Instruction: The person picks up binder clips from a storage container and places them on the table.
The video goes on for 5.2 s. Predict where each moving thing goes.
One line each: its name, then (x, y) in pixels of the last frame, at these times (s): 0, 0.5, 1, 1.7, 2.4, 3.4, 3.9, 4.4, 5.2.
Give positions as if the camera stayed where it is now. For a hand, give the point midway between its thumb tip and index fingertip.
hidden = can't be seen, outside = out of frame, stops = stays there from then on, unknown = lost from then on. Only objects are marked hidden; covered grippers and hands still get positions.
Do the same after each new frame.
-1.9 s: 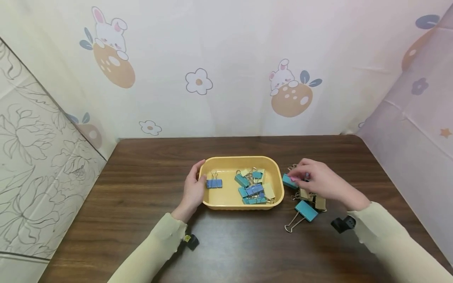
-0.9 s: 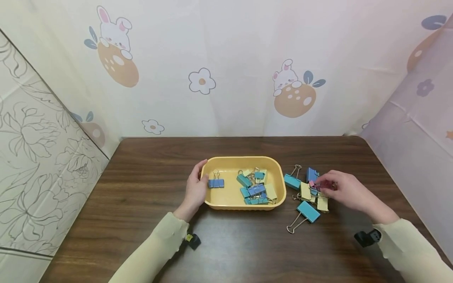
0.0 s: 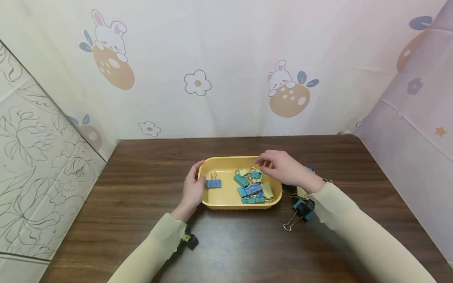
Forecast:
blue binder clip: (213, 184) (213, 184) (213, 184) (213, 185) (220, 180) (273, 172) (303, 182) (312, 191) (314, 194)
right hand: (266, 167) (239, 166) (229, 179) (223, 188) (229, 180) (284, 171) (317, 179) (324, 188) (326, 188)

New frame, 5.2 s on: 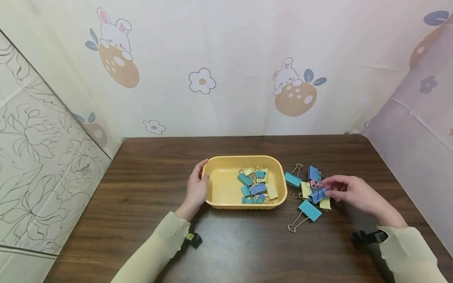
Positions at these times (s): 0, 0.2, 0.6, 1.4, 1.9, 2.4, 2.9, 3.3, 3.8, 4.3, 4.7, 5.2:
blue binder clip: (319, 195) (320, 195) (318, 205) hidden hidden hidden hidden hidden hidden hidden hidden hidden
left hand: (214, 167) (214, 167) (214, 167) (214, 167) (214, 165) (215, 162) (215, 162) (214, 162) (230, 166) (245, 180) (248, 192) (250, 192)
right hand: (332, 190) (335, 184) (324, 166) (283, 160) (281, 158) (280, 157) (281, 161) stops

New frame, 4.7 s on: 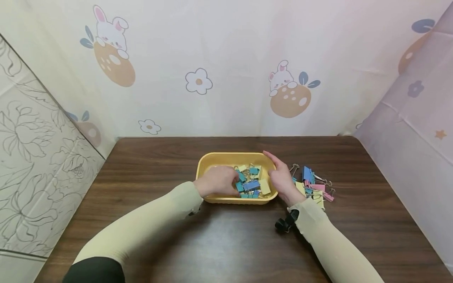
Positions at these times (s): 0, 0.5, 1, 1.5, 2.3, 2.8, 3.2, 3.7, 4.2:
small teal binder clip: (239, 187) (240, 187) (238, 186) (229, 181) (194, 169) (181, 177) (181, 180) stops
left hand: (244, 192) (246, 192) (242, 192) (236, 185) (201, 172) (186, 179) (185, 181) (187, 172) (225, 160)

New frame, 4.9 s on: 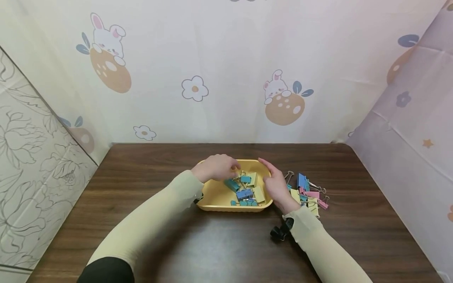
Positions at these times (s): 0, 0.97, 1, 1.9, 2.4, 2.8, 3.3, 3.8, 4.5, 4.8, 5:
small yellow binder clip: (237, 174) hidden hidden (237, 173) (238, 169) (223, 171) (185, 172) (170, 176) (172, 180) stops
left hand: (246, 173) (244, 178) (244, 179) (246, 179) (247, 173) (229, 172) (192, 171) (176, 175) (177, 175) (190, 170) (206, 176)

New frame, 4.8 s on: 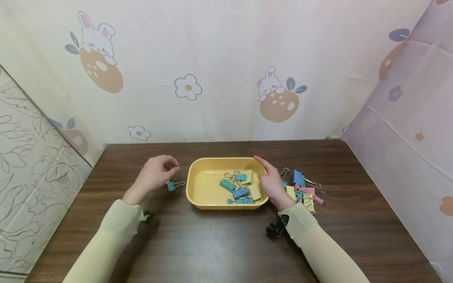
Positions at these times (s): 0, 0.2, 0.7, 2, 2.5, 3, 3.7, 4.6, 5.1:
medium teal binder clip: (244, 201) (244, 201) (244, 201) (247, 202) (250, 202) (249, 201) (236, 192) (177, 181) (161, 189)
left hand: (185, 169) (200, 175) (236, 192) (248, 205) (253, 204) (254, 206) (238, 196) (176, 184) (161, 191)

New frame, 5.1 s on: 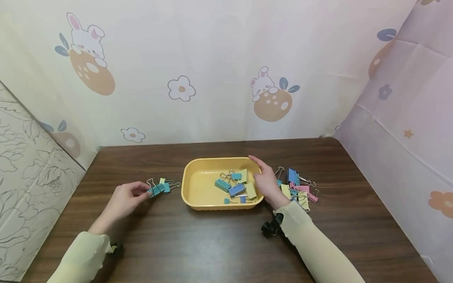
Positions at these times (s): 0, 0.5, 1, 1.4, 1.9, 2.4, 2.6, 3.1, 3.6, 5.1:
tiny teal binder clip: (226, 201) (226, 201) (226, 201) (226, 201) (226, 201) (226, 201) (226, 201) (227, 201) (223, 201) (190, 188)
left hand: (156, 193) (152, 195) (149, 191) (161, 183) (206, 184) (232, 189) (235, 199) (237, 204) (231, 203) (196, 192)

